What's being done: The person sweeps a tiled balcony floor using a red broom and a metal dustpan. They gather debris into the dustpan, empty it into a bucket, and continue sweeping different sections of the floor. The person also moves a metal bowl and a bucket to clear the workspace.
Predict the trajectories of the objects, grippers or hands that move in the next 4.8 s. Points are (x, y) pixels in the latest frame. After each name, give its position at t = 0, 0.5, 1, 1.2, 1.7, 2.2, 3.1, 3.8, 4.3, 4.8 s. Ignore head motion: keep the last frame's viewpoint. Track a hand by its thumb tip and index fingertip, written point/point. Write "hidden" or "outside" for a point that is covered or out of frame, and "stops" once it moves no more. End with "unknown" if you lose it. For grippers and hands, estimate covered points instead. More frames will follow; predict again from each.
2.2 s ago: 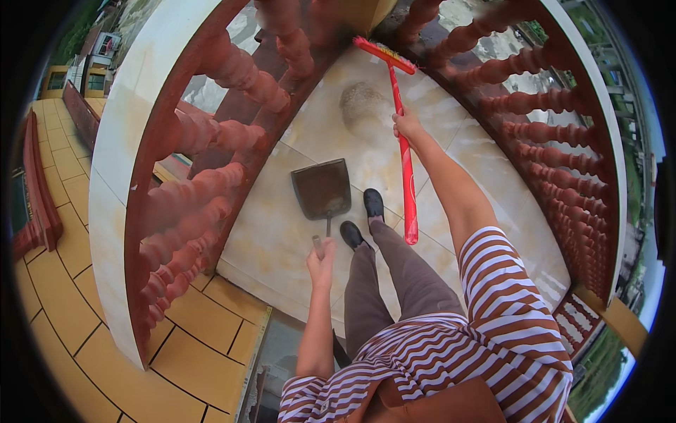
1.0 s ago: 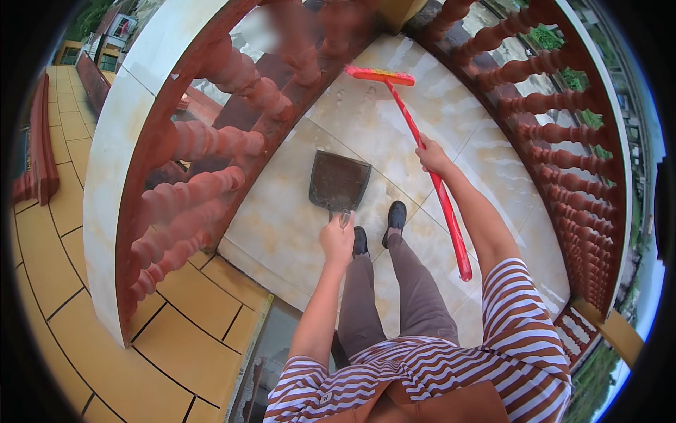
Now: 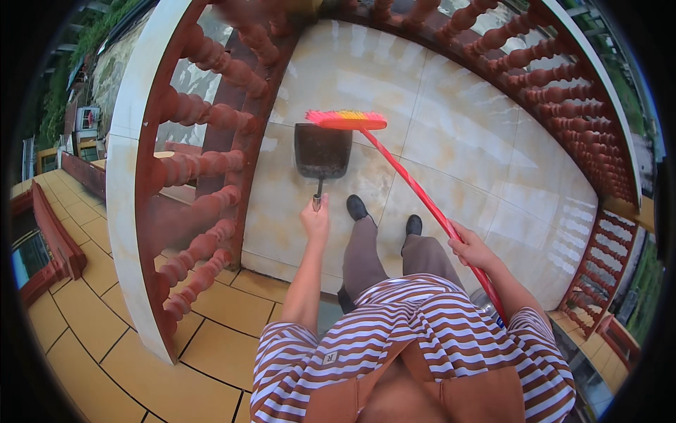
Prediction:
red broom: (405, 174) (492, 248) (481, 297) (473, 306) (468, 325) (468, 335) (493, 317) (503, 318) (499, 324) (497, 346)
long-handled metal dustpan: (322, 153) (459, 152) (549, 214) (567, 245) (575, 310) (557, 347) (548, 348) (549, 341) stops
left hand: (326, 193)/(321, 211) (421, 182)/(406, 195) (543, 192)/(535, 193) (570, 220)/(566, 216) (598, 291)/(594, 286) (573, 355)/(574, 348) (546, 380)/(549, 374) (550, 374)/(549, 366) (553, 371)/(551, 364) (557, 368)/(556, 361)
right hand: (451, 243)/(446, 221) (488, 285)/(486, 278) (466, 319)/(463, 317) (456, 323)/(452, 321) (461, 326)/(457, 324) (467, 333)/(465, 332) (505, 307)/(502, 307) (514, 306)/(512, 306) (510, 312)/(507, 311) (505, 335)/(502, 335)

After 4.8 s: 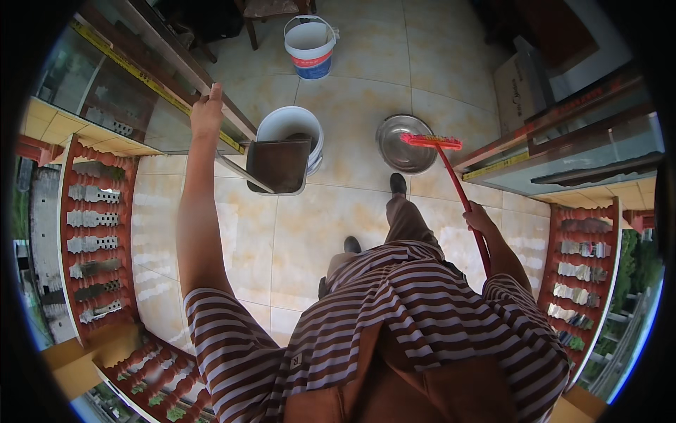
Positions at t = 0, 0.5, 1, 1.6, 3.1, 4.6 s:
red broom: (457, 184) (391, 118) (402, 191) (368, 228) (495, 222) (524, 237)
long-handled metal dustpan: (277, 167) (309, 140) (329, 206) (323, 292) (474, 231) (502, 224)
left hand: (215, 84)/(216, 100) (199, 168)/(213, 193) (246, 267)/(263, 279) (275, 324)/(285, 335) (444, 219)/(438, 233) (493, 216)/(488, 223)
right hand: (465, 214)/(465, 212) (402, 136)/(397, 125) (427, 215)/(419, 200) (395, 256)/(383, 238) (501, 245)/(498, 234) (516, 256)/(518, 250)

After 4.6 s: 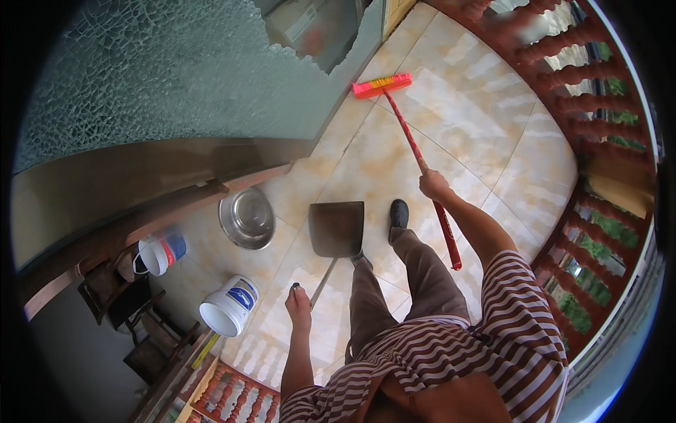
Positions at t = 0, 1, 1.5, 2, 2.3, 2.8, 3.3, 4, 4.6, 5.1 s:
red broom: (409, 137) (390, 190) (452, 236) (454, 253) (542, 227) (444, 186) (563, 186) (522, 104) (509, 46) (549, 81)
long-handled metal dustpan: (337, 231) (332, 267) (315, 291) (335, 289) (367, 281) (406, 240) (407, 179) (450, 94) (454, 61) (445, 27)
left hand: (297, 287)/(303, 296) (293, 307)/(299, 313) (287, 319)/(292, 324) (298, 321)/(302, 327) (317, 312)/(321, 319) (333, 279)/(340, 290) (365, 215)/(366, 228) (408, 112)/(409, 131) (412, 62)/(413, 76) (422, 30)/(418, 41)
right hand: (423, 177)/(422, 159) (419, 229)/(411, 211) (485, 264)/(476, 248) (487, 269)/(479, 261) (559, 242)/(555, 234) (469, 205)/(459, 197) (578, 208)/(573, 205) (552, 130)/(545, 123) (538, 78)/(526, 65) (570, 111)/(564, 104)

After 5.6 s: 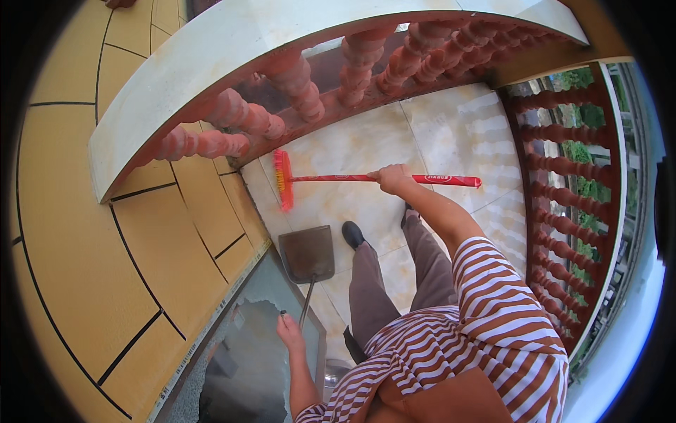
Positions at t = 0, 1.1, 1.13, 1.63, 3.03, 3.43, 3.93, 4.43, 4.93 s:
red broom: (344, 178) (472, 259) (469, 260) (480, 190) (518, 242) (479, 339) (495, 305) (527, 293) (537, 242)
long-handled metal dustpan: (307, 256) (437, 139) (440, 139) (445, 149) (500, 208) (517, 228) (517, 267) (538, 270) (541, 225)
left hand: (285, 313)/(291, 321) (395, 157)/(386, 169) (397, 155)/(387, 167) (413, 139)/(397, 145) (502, 175)/(495, 180) (521, 209)/(512, 213) (535, 253)/(526, 256) (542, 254)/(533, 261) (542, 234)/(534, 243)
right hand: (381, 180)/(370, 176) (474, 314)/(477, 305) (469, 312)/(473, 304) (464, 239)/(470, 232) (508, 273)/(507, 269) (468, 371)/(466, 371) (483, 335)/(483, 334) (521, 323)/(520, 321) (539, 275)/(538, 272)

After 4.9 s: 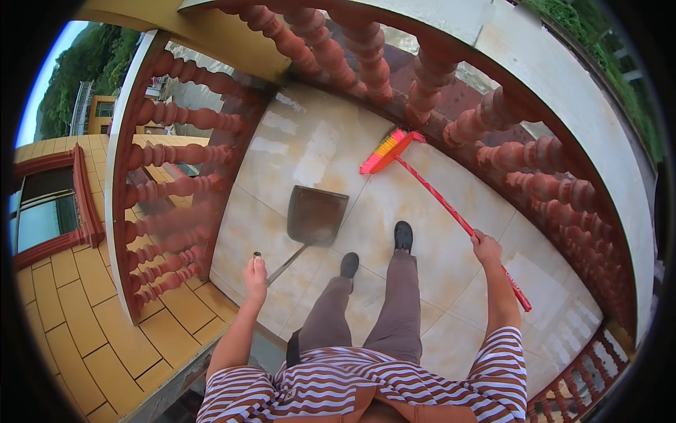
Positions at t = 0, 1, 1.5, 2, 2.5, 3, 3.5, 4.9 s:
red broom: (437, 196) (308, 145) (254, 110) (247, 164) (243, 139) (233, 146) (224, 201) (236, 238)
long-handled metal dustpan: (317, 217) (236, 176) (210, 151) (196, 156) (195, 158) (194, 163) (194, 174) (199, 241)
left hand: (258, 255)/(263, 268) (217, 191)/(223, 199) (205, 150)/(208, 161) (200, 157)/(201, 165) (199, 165)/(201, 172) (198, 169)/(200, 175) (198, 182)/(199, 189) (189, 287)/(184, 294)
right hand: (473, 240)/(475, 233) (328, 182)/(339, 170) (252, 123)/(255, 121) (244, 186)/(258, 174) (239, 158)/(250, 145) (230, 168)/(242, 156) (226, 236)/(238, 221) (241, 273)/(247, 262)

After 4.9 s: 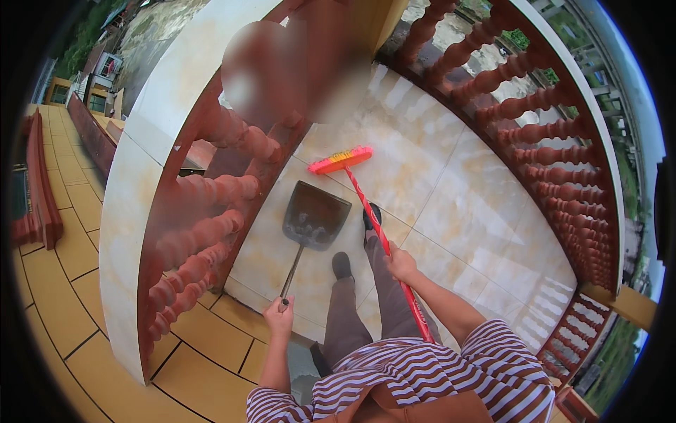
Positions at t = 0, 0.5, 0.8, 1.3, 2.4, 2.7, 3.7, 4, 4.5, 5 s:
red broom: (370, 211) (385, 153) (415, 109) (390, 108) (352, 216) (390, 242) (456, 348) (438, 374) (426, 392) (441, 400)
long-handled metal dustpan: (315, 217) (314, 194) (324, 160) (329, 135) (315, 149) (361, 157) (534, 300) (532, 340) (508, 403) outside
left hand: (292, 297)/(282, 310) (292, 268)/(282, 282) (299, 236)/(289, 251) (313, 168)/(307, 178) (321, 163)/(313, 173) (336, 195)/(320, 209) (538, 276)/(532, 274) (547, 316)/(546, 309) (541, 386)/(544, 380) outside/(526, 422)
right hand: (387, 255)/(389, 240) (385, 180)/(392, 165) (410, 129)/(416, 118) (382, 128)/(391, 118) (369, 261)/(369, 236) (401, 319)/(409, 297) (414, 383)/(406, 385) (408, 388)/(397, 390) (410, 401)/(400, 401) (431, 410)/(423, 410)

